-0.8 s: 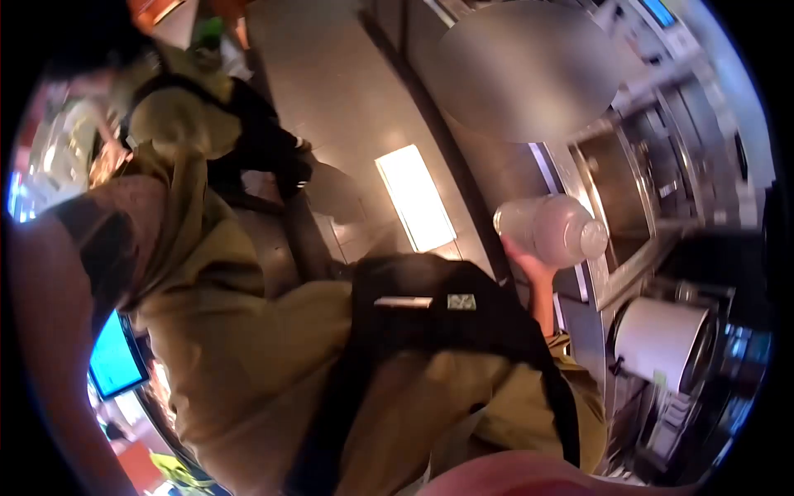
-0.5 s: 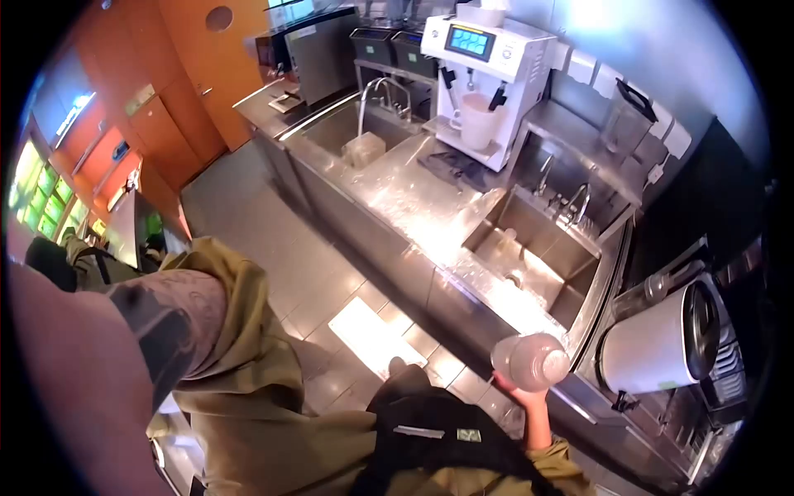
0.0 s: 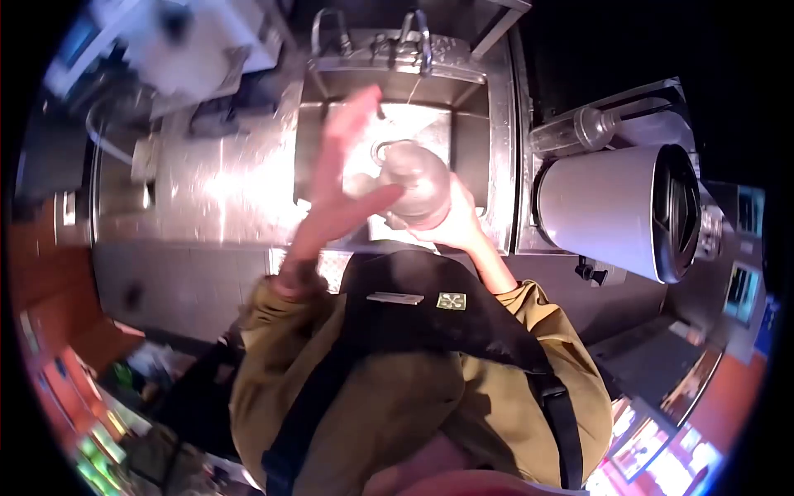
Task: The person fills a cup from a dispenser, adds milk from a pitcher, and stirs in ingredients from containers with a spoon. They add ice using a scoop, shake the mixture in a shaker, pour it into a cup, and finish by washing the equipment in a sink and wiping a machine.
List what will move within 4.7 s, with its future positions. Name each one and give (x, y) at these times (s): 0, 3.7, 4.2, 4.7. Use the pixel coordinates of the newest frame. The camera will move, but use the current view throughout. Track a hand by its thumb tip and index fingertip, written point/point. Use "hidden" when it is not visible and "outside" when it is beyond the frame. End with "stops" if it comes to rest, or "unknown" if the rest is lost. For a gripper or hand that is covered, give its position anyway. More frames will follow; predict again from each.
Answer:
clear plastic shaker cup: (419, 196) hidden (482, 156) (477, 148)
clear domed shaker lid: (409, 176) (419, 88) (406, 103) (335, 92)
small clear shaker cap: (399, 165) (350, 117) stops
left hand: (418, 147)/(398, 107) (420, 97)/(431, 100) (389, 91)/(390, 91) (343, 111)/(331, 91)

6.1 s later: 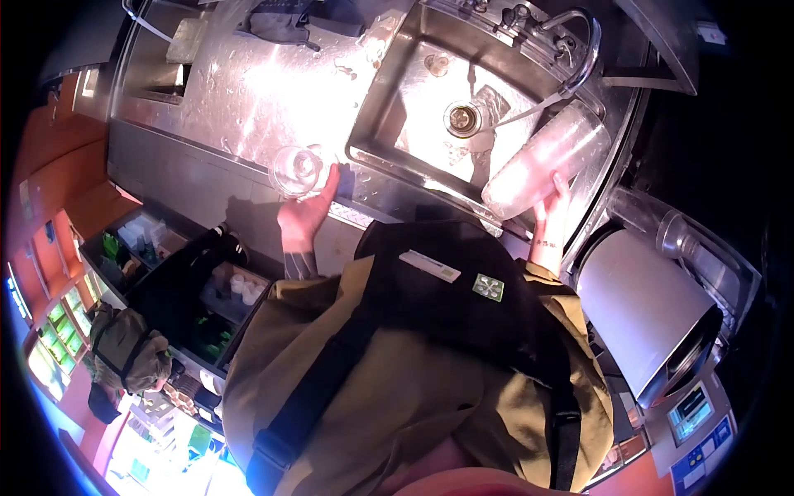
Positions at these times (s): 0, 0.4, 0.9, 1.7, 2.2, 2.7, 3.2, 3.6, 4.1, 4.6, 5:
clear plastic shaker cup: (543, 161) (552, 172) (560, 185) (556, 187) (520, 145) (510, 89) (515, 97) (534, 135) (521, 128) (527, 96) (526, 92)
left hand: (299, 185)/(324, 164) (347, 94)/(306, 96) (450, 49)/(449, 49) (411, 6)/outside (512, 86)/(518, 86) (529, 113)/(513, 67) (519, 117)/(524, 76) (517, 92)/(526, 108) (498, 66)/(508, 85) (549, 103)/(524, 66) (537, 103)/(532, 60)
right hand: (554, 174)/(551, 153) (559, 185)/(556, 167) (559, 204)/(562, 180) (553, 201)/(561, 178) (521, 145)/(529, 126) (529, 104)/(536, 100) (560, 149)/(565, 151) (531, 175)/(557, 157) (532, 159)/(544, 154) (535, 173)/(551, 166) (526, 190)/(543, 173)

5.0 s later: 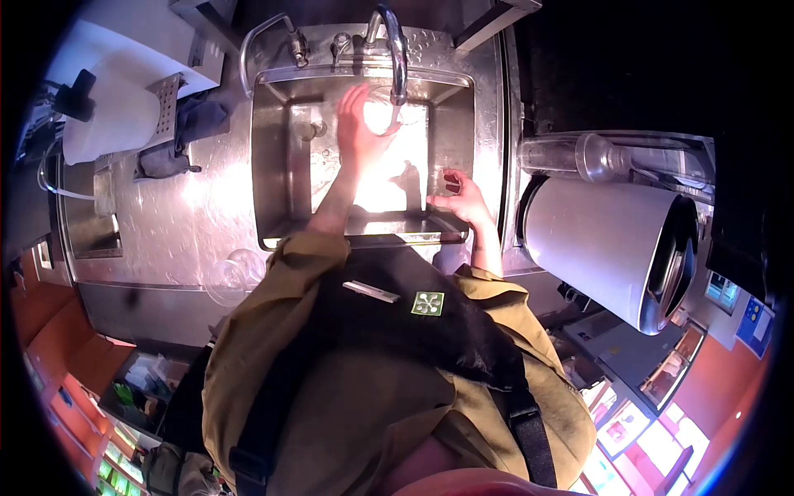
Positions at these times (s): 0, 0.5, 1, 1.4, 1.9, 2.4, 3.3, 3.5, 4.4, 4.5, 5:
clear plastic shaker cup: (378, 119) (422, 129) (357, 116) (405, 155) (401, 117) (379, 161) (439, 192) (441, 174) (181, 250) stops
small clear shaker cap: (315, 129) (315, 129) (315, 129) (315, 129) (315, 129) (315, 129) (322, 178) (317, 182) (305, 187) (316, 186) (416, 130)
left hand: (396, 121)/(368, 87) (442, 148)/(409, 108) (375, 123)/(345, 95) (364, 110)/(388, 118) (415, 128)/(391, 95) (330, 149)/(351, 153) (318, 172)/(312, 164) (331, 170)/(322, 168) (360, 179)/(347, 171) (368, 168)/(352, 158) (389, 137)/(384, 110)
right hand: (430, 202)/(443, 175) (424, 198)/(439, 171) (419, 208)/(435, 173) (413, 188)/(435, 156) (425, 110)/(436, 102) (401, 86)/(386, 91) (461, 213)/(438, 214) (429, 234)/(416, 207) (255, 230)/(246, 203) (351, 159)/(349, 163) (406, 59)/(403, 33)

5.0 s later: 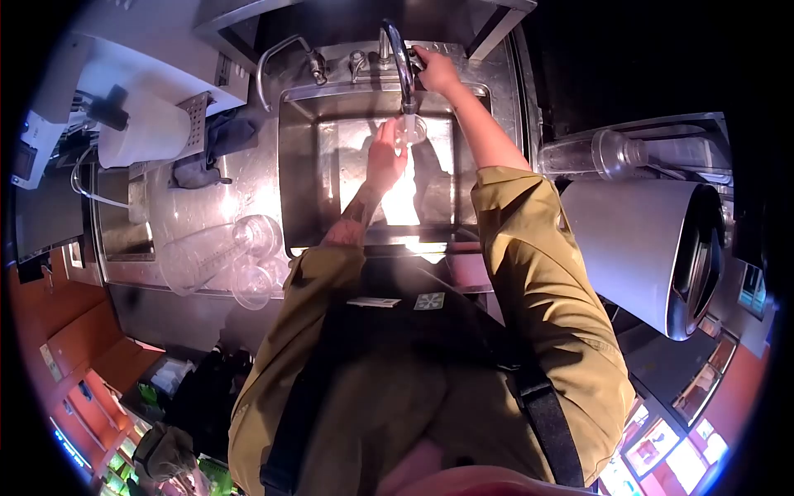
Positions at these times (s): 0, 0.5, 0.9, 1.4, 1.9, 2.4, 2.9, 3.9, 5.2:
small clear shaker cap: (411, 129) (391, 146) (443, 179) (535, 236) hidden hidden hidden hidden hidden
white plastic pitcher: (144, 131) (144, 131) (144, 131) (144, 131) (144, 131) (144, 131) (154, 126) (304, 165) outside
left hand: (407, 147)/(400, 122) (423, 142)/(396, 116) (400, 134)/(400, 132) (429, 171)/(428, 169) (138, 218)/(136, 189) (110, 170)/(127, 152) (134, 210)/(153, 200) unknown
right hand: (420, 71)/(414, 47) (420, 81)/(423, 71) (452, 124)/(445, 114) (460, 166)/(477, 141) unknown

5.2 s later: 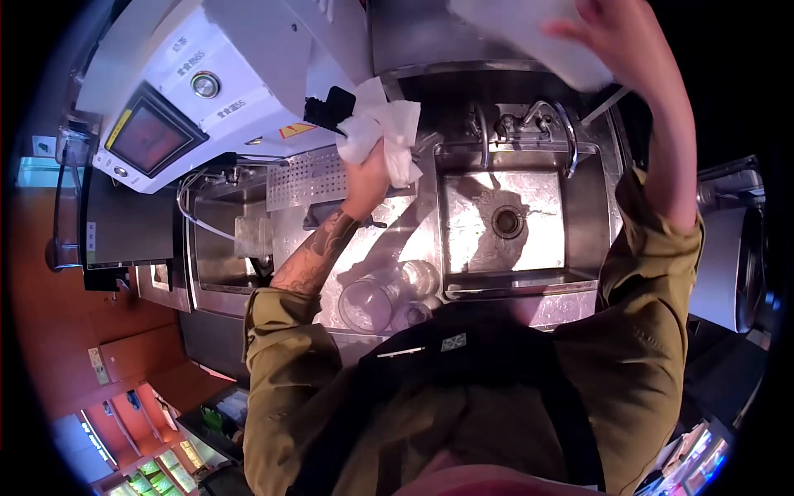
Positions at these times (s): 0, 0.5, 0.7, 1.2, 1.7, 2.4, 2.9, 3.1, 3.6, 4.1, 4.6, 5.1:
white plastic pitcher: (533, 35) (446, 10) (427, 7) hidden hidden outside stops
white wiping cloth: (380, 129) (398, 145) (384, 144) (389, 135) (446, 193) (69, 253) hidden hidden hidden hidden hidden hidden
black blender lid: (262, 265) (262, 265) (262, 265) (262, 265) (262, 265) (262, 265) (262, 265) (262, 265) (262, 265) (246, 251) (279, 255) (261, 233)
left hand: (387, 135)/(388, 125) (392, 130)/(398, 128) (386, 130)/(394, 128) (394, 141)/(395, 135) (433, 200)/(442, 192) (52, 255)/(65, 222) unknown
right hand: (548, 20)/(596, 23) outside outside (553, 60)/(561, 36) (562, 141)/(577, 73) (161, 233)/(132, 186) (169, 219)/(118, 193) (166, 213)/(119, 181) (158, 219)/(125, 185) (215, 200)/(220, 185) (253, 250)/(266, 251) (257, 256)/(267, 255)

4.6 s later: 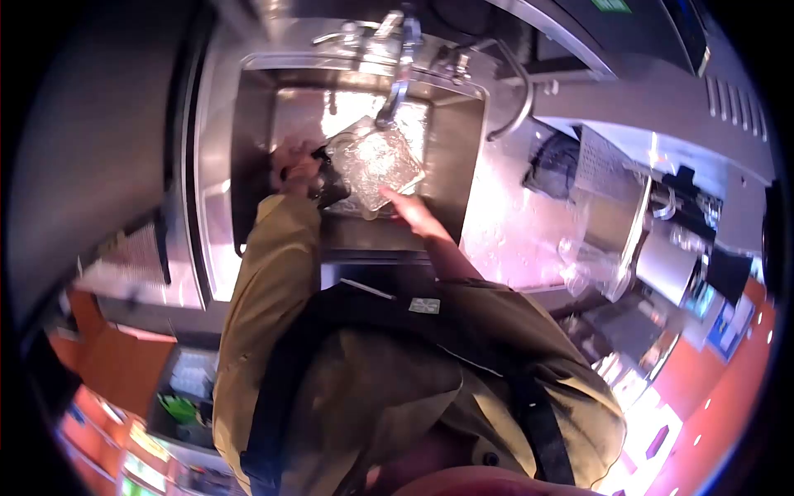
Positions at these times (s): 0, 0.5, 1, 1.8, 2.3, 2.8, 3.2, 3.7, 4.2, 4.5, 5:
clear domed shaker lid: (578, 280) (578, 280) (578, 280) (578, 280) (578, 280) (605, 297) (633, 295) (628, 283) (633, 288) stops
clear square blender jar: (375, 164) (395, 158) (405, 173) (441, 278) (563, 281) stops
black blender lid: (325, 176) (310, 141) (323, 127) (349, 209) (589, 298) (595, 289) stops
white drink dispenser with black lid: (670, 268) (670, 268) (670, 268) (670, 268) (670, 268) (670, 268) (670, 268) (670, 268) (661, 250) (658, 282) (563, 307)
left hand: (310, 161)/(303, 146) (318, 143)/(309, 127) (335, 106)/(331, 110) (371, 198)/(360, 187) (568, 331)/(583, 328) (610, 345)/(620, 344) (616, 317)/(645, 282) (610, 287)/(636, 279) (669, 284)/(671, 271) (670, 286)/(669, 278) (549, 338)/(546, 330)
right hand: (386, 185)/(391, 186) (398, 198)/(400, 193) (363, 181)/(383, 169) (459, 282)/(488, 262) (547, 318)/(553, 311) (609, 304)/(614, 289) (619, 306)/(642, 291) (664, 307)/(665, 307) (688, 288)/(688, 278) (670, 314)/(670, 303) (631, 331)/(626, 321)

